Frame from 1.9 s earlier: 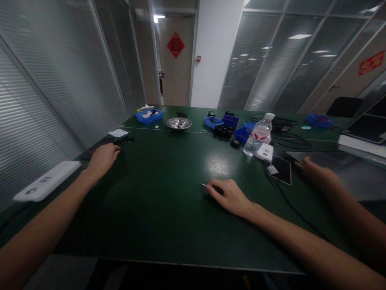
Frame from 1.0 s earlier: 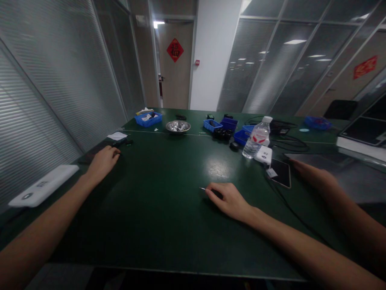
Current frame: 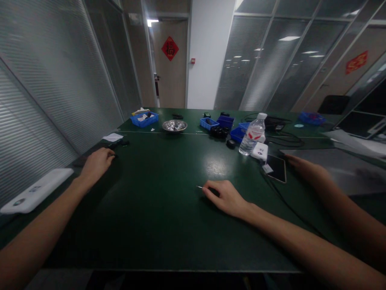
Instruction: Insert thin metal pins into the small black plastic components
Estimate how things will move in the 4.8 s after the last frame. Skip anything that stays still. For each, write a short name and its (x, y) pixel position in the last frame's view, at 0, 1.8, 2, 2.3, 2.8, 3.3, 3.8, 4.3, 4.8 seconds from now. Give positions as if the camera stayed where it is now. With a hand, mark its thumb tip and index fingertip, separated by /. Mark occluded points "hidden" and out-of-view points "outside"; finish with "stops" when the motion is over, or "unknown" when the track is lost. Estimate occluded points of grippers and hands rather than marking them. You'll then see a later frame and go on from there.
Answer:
small black plastic component: hidden hidden hidden hidden (155, 167) (196, 194) (194, 190) stops

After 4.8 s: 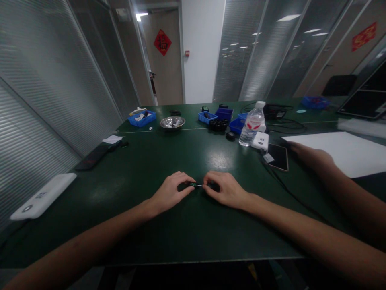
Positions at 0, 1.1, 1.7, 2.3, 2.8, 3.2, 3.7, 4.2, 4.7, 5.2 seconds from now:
small black plastic component: (192, 184) (197, 186) (197, 186) (196, 187) (197, 191) (195, 193) (192, 191) stops
left hand: (194, 190)/(197, 185) (193, 189)/(198, 185) (194, 189)/(198, 184) (194, 190)/(199, 186) (195, 194)/(201, 189) (197, 197)/(202, 184) (194, 194)/(202, 188) (189, 193)/(199, 185) (189, 198)/(196, 179) (190, 198)/(195, 182)

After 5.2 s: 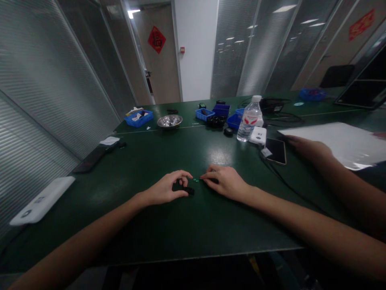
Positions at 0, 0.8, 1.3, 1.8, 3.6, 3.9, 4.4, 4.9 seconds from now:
small black plastic component: (189, 191) (191, 190) (163, 171) (115, 165) hidden hidden hidden hidden
left hand: (188, 195)/(193, 179) (193, 194)/(200, 190) (162, 173)/(167, 169) (116, 168)/(115, 164) (109, 166)/(109, 165) unknown

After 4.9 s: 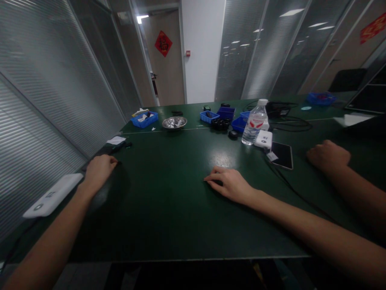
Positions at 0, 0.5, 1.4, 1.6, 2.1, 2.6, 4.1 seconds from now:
small black plastic component: hidden hidden (139, 164) (166, 169) (201, 184) (201, 185) (192, 188)
left hand: (117, 163)/(118, 163) (117, 164)/(118, 164) (135, 165)/(138, 163) (162, 172)/(167, 170) (192, 191)/(200, 187) (190, 187)/(198, 185) (197, 193)/(198, 189)
right hand: (211, 183)/(205, 181) (211, 183)/(205, 180) (210, 183)/(205, 181) (210, 182)/(205, 180) (210, 183)/(206, 181) (211, 182)/(209, 180) (209, 190)/(208, 189)

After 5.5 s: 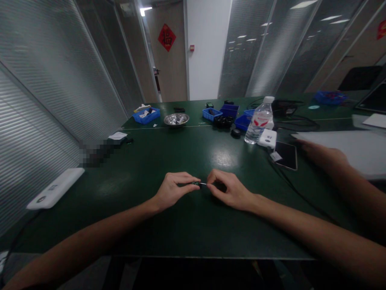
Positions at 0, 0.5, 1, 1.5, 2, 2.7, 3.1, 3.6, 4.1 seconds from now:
small black plastic component: (197, 184) (198, 185) (199, 189) (200, 185) (198, 188) (198, 188) (193, 189) stops
left hand: (198, 189)/(202, 182) (199, 190)/(203, 182) (200, 194)/(206, 186) (202, 190)/(205, 184) (202, 193)/(206, 187) (203, 195)/(205, 185) (197, 193)/(202, 174) (198, 201)/(196, 174) (197, 198)/(195, 187)
right hand: (210, 188)/(210, 188) (210, 188)/(211, 189) (209, 192)/(207, 191) (208, 190)/(209, 191) (207, 191)/(206, 190) (209, 186)/(202, 181) (210, 189)/(201, 184) (214, 175)/(207, 171) (214, 175)/(207, 173)

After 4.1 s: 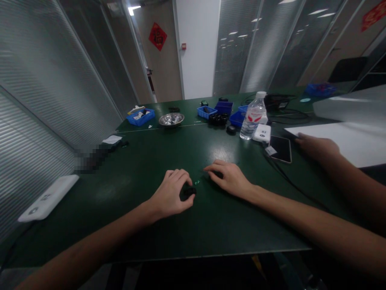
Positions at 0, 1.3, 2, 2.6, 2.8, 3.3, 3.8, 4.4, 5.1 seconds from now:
small black plastic component: (191, 191) (111, 164) hidden hidden hidden hidden hidden hidden hidden
small black plastic component: hidden hidden hidden hidden hidden (165, 170) (195, 178) (193, 180) (193, 182)
left hand: (195, 197)/(193, 187) (107, 165)/(110, 162) (109, 165)/(109, 162) (108, 165)/(109, 164) (109, 165)/(109, 163) (161, 172)/(165, 171) (193, 182)/(196, 172) (193, 183)/(197, 179) (195, 188)/(198, 183)
right hand: (211, 174)/(204, 171) (211, 173)/(204, 171) (211, 174)/(204, 172) (211, 174)/(204, 172) (211, 174)/(205, 172) (210, 175)/(203, 172) (209, 179)/(202, 177) (209, 181)/(203, 181) (207, 184)/(201, 182)

